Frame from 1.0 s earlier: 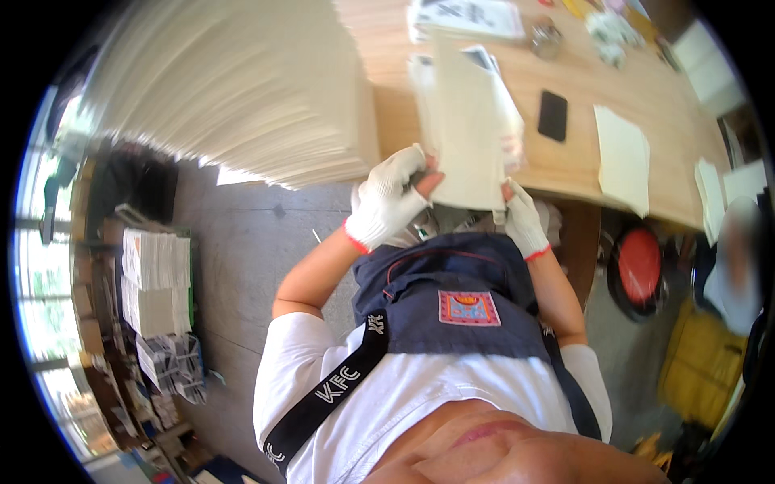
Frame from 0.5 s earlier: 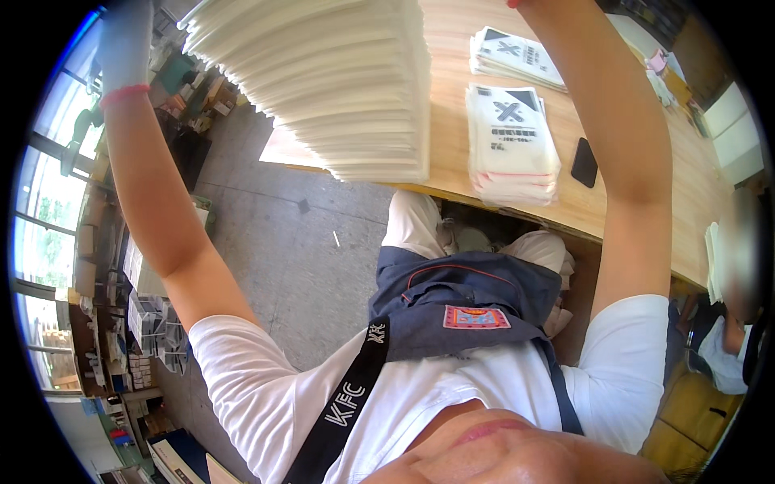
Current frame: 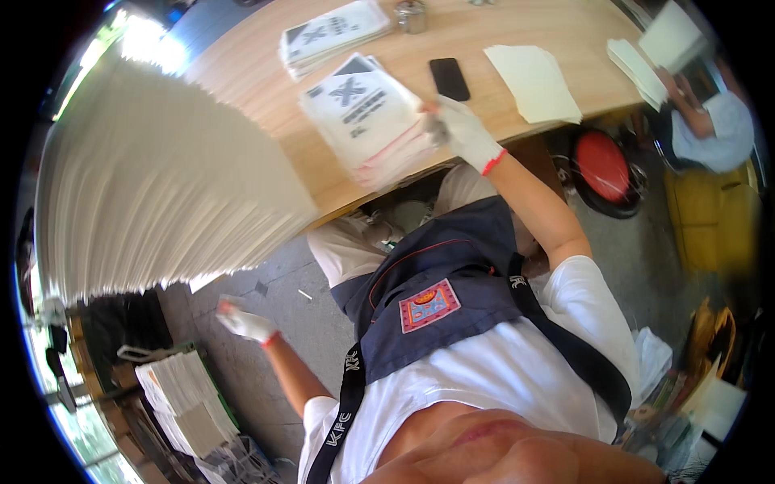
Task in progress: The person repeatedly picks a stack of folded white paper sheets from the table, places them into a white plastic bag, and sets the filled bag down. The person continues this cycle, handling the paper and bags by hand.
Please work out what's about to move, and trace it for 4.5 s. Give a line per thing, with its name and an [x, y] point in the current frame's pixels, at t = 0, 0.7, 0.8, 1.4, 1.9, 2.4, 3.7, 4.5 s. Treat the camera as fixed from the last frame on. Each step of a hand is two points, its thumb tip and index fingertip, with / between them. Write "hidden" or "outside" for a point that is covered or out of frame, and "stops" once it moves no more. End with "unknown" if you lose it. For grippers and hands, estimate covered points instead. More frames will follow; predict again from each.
white plastic bag with printed X logo: [362, 114] [363, 118] [369, 116] [363, 114] [363, 117] [381, 147] [372, 135] [377, 156]
folded cream-white paper sheets: [533, 83] [526, 103] [531, 107] [442, 160] [429, 158] [416, 177] [383, 150] [381, 161]
left hand: [226, 304]/[222, 298] [370, 153]/[366, 143] [370, 153]/[366, 142] [350, 147]/[353, 144] [365, 160]/[356, 143] [417, 200]/[426, 190] [374, 217]/[372, 213] [365, 201]/[367, 209]
right hand: [435, 104]/[428, 110] [536, 135]/[528, 139] [549, 142]/[544, 142] [495, 178]/[482, 169] [469, 193]/[461, 190] [451, 206]/[445, 204] [543, 209]/[546, 206] [451, 163]/[446, 178]

